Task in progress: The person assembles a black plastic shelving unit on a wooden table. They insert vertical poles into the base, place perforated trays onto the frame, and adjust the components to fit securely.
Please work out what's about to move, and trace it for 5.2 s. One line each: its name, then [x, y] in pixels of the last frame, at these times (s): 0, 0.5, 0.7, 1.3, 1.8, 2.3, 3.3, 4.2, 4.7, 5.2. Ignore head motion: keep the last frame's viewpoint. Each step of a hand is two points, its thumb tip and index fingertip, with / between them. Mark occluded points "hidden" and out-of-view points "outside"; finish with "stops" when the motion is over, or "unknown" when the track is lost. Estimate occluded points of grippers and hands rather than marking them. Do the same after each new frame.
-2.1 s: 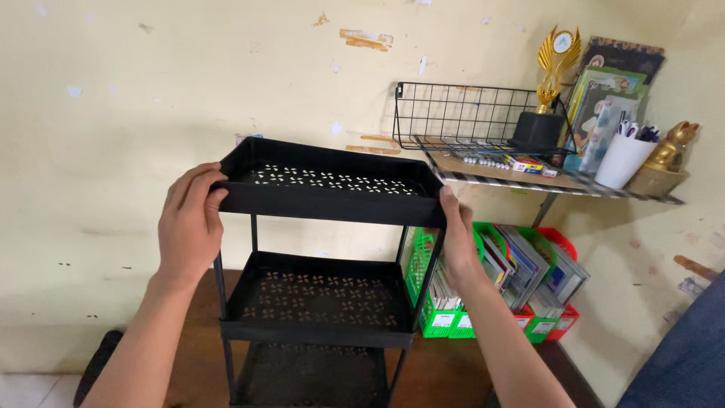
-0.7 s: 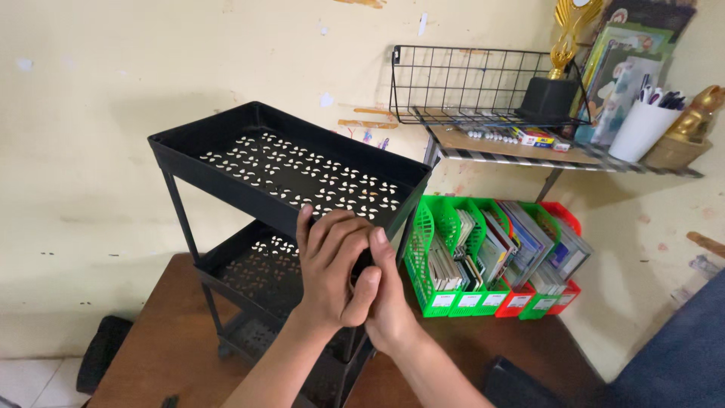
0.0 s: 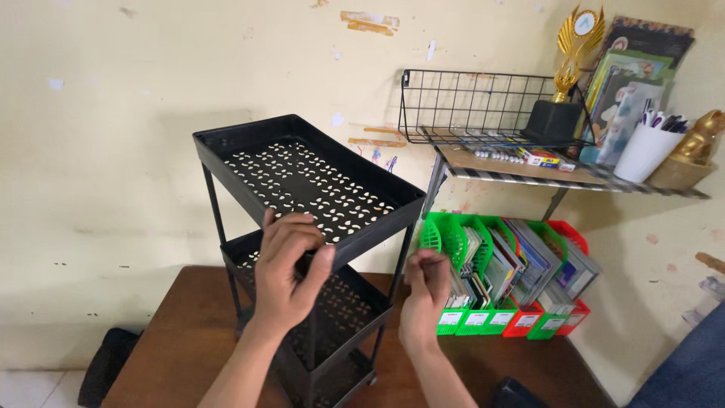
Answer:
black plastic three-tier shelving unit: [304, 266] [281, 259] [277, 253] [291, 267] [265, 266] [274, 255] [309, 256] [305, 236] [316, 240] [321, 263]
left hand: [330, 248]/[325, 252] [189, 201]/[206, 200] [216, 214]/[216, 193] [193, 210]/[193, 195] [345, 225]/[344, 192] [383, 240]/[372, 202] [281, 216]/[272, 219] [262, 214]/[264, 221] [238, 214]/[250, 194] [226, 193]/[231, 190]
right hand: [416, 257]/[418, 253] [334, 231]/[336, 193] [297, 263]/[290, 201] [401, 184]/[405, 164] [378, 206]/[372, 209] [375, 219]/[348, 206] [367, 227]/[370, 201] [358, 231]/[365, 224] [271, 287]/[262, 238] [443, 220]/[447, 205]

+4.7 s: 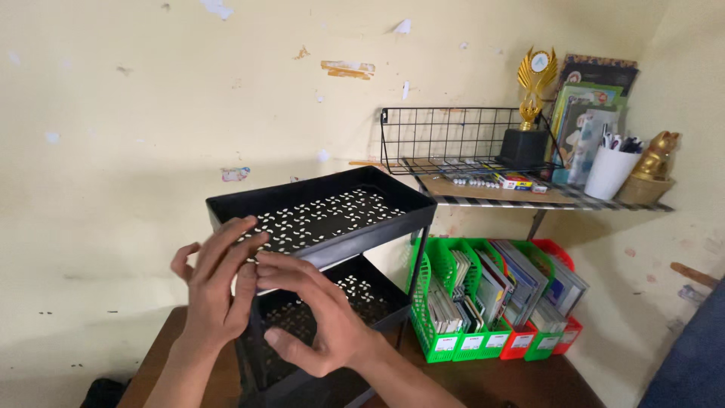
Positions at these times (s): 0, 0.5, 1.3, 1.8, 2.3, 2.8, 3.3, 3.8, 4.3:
black plastic three-tier shelving unit: [321, 283] [324, 303] [327, 311] [303, 328] [321, 290] [320, 279] [300, 287] [292, 300] [300, 280]
left hand: [247, 263]/[257, 242] [234, 242]/[238, 239] [242, 268]/[223, 234] [308, 334]/[299, 314] [250, 269]/[263, 261] [246, 267]/[260, 263] [272, 307]/[268, 272] [198, 242]/[194, 236] [189, 246]/[197, 235]
right hand: [283, 331]/[273, 286] [434, 256]/[436, 240] [434, 304]/[433, 275] [392, 286]/[393, 260] [373, 292]/[370, 270] [373, 290]/[373, 272] [305, 355]/[294, 323] [376, 252]/[379, 230] [391, 247]/[389, 235]

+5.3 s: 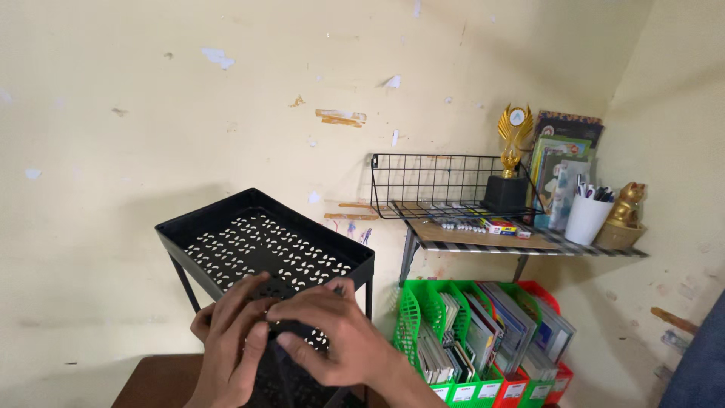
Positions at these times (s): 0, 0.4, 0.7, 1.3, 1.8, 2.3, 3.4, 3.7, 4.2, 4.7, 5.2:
black plastic three-tier shelving unit: [270, 308] [286, 314] [278, 324] [280, 322] [244, 311] [261, 313] [265, 330] [253, 330] [298, 340] [265, 353] [272, 313]
left hand: [267, 322]/[268, 298] [272, 319]/[255, 324] [218, 307]/[228, 305] [219, 307]/[223, 310] [265, 339]/[251, 330] [150, 302]/[155, 296] [216, 294]/[221, 285] [221, 274]/[231, 266] [302, 314]/[315, 287] [249, 286]/[254, 308] [166, 290]/[222, 302]
right hand: [287, 340]/[279, 308] [336, 294]/[335, 277] [337, 311]/[340, 298] [339, 313]/[342, 301] [295, 352]/[280, 309] [354, 268]/[356, 263] [329, 294]/[331, 289] [330, 308]/[327, 306] [321, 369]/[291, 348] [342, 304]/[317, 306] [344, 247]/[326, 241]

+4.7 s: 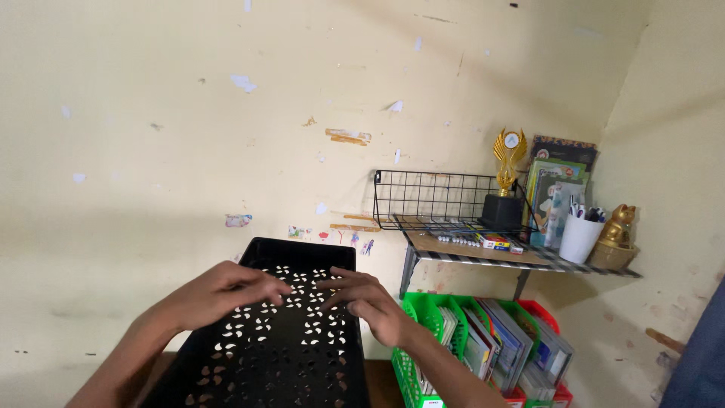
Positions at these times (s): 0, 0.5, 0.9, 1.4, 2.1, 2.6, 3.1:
black plastic three-tier shelving unit: [278, 346] [284, 311] [280, 296] [275, 286] [277, 303] [266, 316] [278, 310]
left hand: [264, 284]/[268, 306] [192, 286]/[239, 300] [215, 304]/[219, 306] [230, 274]/[230, 282] [226, 288]/[228, 264] [176, 246]/[179, 242] [193, 290]/[199, 311]
right hand: [348, 302]/[325, 305] [350, 252]/[334, 246] [359, 276]/[333, 291] [336, 271]/[332, 279] [261, 335]/[256, 266] [378, 282]/[393, 258] [360, 282]/[363, 299]

